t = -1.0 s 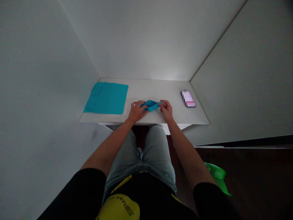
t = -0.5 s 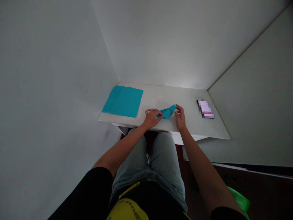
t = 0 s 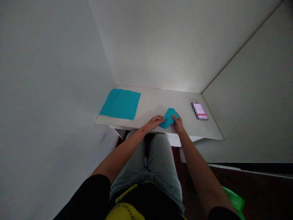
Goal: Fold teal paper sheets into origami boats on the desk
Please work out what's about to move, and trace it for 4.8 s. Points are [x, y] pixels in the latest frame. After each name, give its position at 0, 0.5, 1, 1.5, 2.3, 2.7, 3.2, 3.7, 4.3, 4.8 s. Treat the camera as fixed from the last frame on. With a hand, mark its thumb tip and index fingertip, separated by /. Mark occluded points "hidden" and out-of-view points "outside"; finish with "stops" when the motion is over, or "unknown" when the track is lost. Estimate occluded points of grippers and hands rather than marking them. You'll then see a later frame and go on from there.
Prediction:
teal origami paper sheet: [169, 118] [164, 121] [165, 123] [162, 126] [161, 125] [160, 125] [158, 124] [159, 124] [158, 125] [162, 117]
left hand: [166, 119]/[163, 120] [161, 116]/[158, 118] [160, 116]/[158, 118] [156, 115]/[157, 123] [161, 118]/[159, 119] [160, 119]/[159, 119] [160, 119]/[158, 118] [161, 119]/[160, 119] [161, 118]/[159, 118] [151, 112]/[152, 111]
right hand: [172, 115]/[171, 113] [171, 120]/[170, 115] [167, 125]/[163, 120] [163, 127]/[162, 123] [168, 115]/[163, 118] [164, 113]/[159, 116] [162, 117]/[158, 118] [161, 114]/[159, 116] [159, 116]/[159, 117] [173, 131]/[168, 130]

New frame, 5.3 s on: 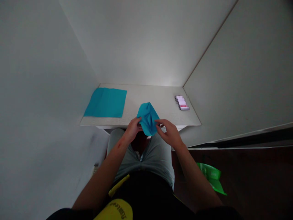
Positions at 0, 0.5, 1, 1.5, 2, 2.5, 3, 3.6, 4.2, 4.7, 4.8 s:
teal origami paper sheet: [148, 119] [155, 125] [156, 124] [150, 123] [153, 120] [148, 114] [145, 110] [146, 115] [148, 109] [148, 111] [148, 113]
left hand: [142, 117]/[145, 118] [149, 122]/[151, 116] [151, 123]/[153, 116] [144, 115]/[147, 115] [141, 114]/[143, 116] [129, 108]/[129, 112] [149, 112]/[144, 106] [144, 118]/[146, 112] [145, 119]/[145, 107] [139, 131]/[142, 114] [137, 133]/[141, 116]
right hand: [157, 127]/[154, 122] [158, 121]/[161, 119] [160, 119]/[159, 119] [158, 124]/[159, 125] [172, 119]/[175, 123] [171, 111]/[173, 115] [162, 113]/[163, 113] [144, 108]/[145, 103] [149, 113]/[149, 106] [155, 129]/[156, 116] [157, 128]/[156, 120]

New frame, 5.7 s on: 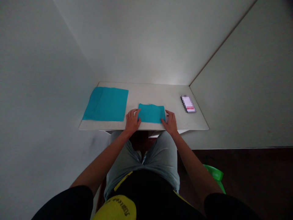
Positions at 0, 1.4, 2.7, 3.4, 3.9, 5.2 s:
teal origami paper sheet: [152, 114] [150, 110] [148, 119] [152, 116] [152, 117] [147, 116]
left hand: [139, 118]/[140, 109] [145, 121]/[141, 117] [138, 114]/[138, 112] [151, 119]/[149, 110] [144, 117]/[143, 109] [150, 123]/[148, 113]
right hand: [162, 118]/[165, 111] [159, 123]/[167, 111] [160, 115]/[159, 114] [156, 113]/[152, 108] [157, 115]/[164, 107] [152, 125]/[153, 115]

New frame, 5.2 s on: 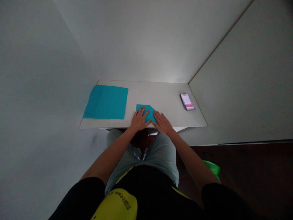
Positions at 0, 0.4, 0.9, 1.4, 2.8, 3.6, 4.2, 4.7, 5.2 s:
teal origami paper sheet: [147, 114] [147, 114] [152, 116] [150, 120] [148, 121] [149, 120] [149, 122] stops
left hand: [150, 120]/[148, 111] [145, 111]/[139, 103] [151, 122]/[149, 112] [148, 128]/[149, 119] [136, 128]/[141, 121] [139, 119]/[139, 110] [140, 126]/[143, 120] [139, 123]/[140, 124] [139, 123]/[137, 123]
right hand: [152, 122]/[152, 113] [154, 123]/[154, 113] [154, 124]/[154, 114] [154, 126]/[153, 118] [156, 131]/[154, 122] [157, 118]/[157, 111] [157, 123]/[154, 120] [158, 125]/[156, 123] [160, 124]/[158, 125]

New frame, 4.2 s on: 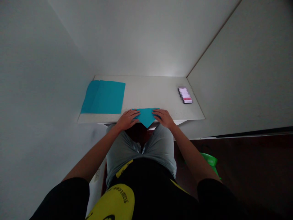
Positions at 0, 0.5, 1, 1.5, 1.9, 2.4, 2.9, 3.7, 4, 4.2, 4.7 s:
teal origami paper sheet: [146, 116] [147, 117] [147, 118] [147, 118] [146, 119] [147, 116] [144, 118] [146, 109] [146, 111] [147, 110] [149, 110]
left hand: [138, 120]/[141, 114] [137, 117]/[138, 118] [136, 117]/[135, 117] [136, 118]/[135, 112] [137, 117]/[136, 115] [135, 112]/[136, 112] [135, 122]/[139, 116] [136, 112]/[136, 111] [139, 116]/[138, 115] [138, 114]/[139, 114] [145, 113]/[148, 109]
right hand: [155, 117]/[152, 114] [156, 119]/[153, 117] [157, 118]/[156, 119] [155, 117]/[155, 111] [154, 120]/[153, 111] [161, 112]/[159, 112] [144, 126]/[143, 114] [154, 112]/[155, 111] [154, 117]/[154, 114] [153, 116]/[154, 113] [156, 113]/[154, 111]

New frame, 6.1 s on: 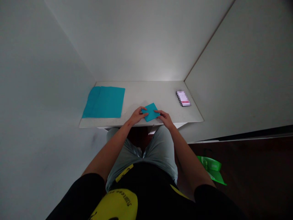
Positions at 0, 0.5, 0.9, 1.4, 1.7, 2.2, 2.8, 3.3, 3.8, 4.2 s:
left hand: [148, 114]/[146, 110] [147, 118]/[148, 110] [147, 116]/[149, 110] [147, 113]/[146, 108] [148, 117]/[148, 111] [147, 109]/[148, 114] [152, 117]/[152, 115] [149, 116]/[149, 110] [150, 118]/[149, 113] [151, 111]/[149, 114]
right hand: [157, 116]/[154, 112] [155, 117]/[155, 109] [154, 118]/[156, 110] [156, 112]/[157, 110] [155, 117]/[155, 111] [157, 112]/[158, 116] [153, 114]/[155, 109] [154, 116]/[152, 108] [155, 113]/[153, 114] [152, 111]/[154, 114]

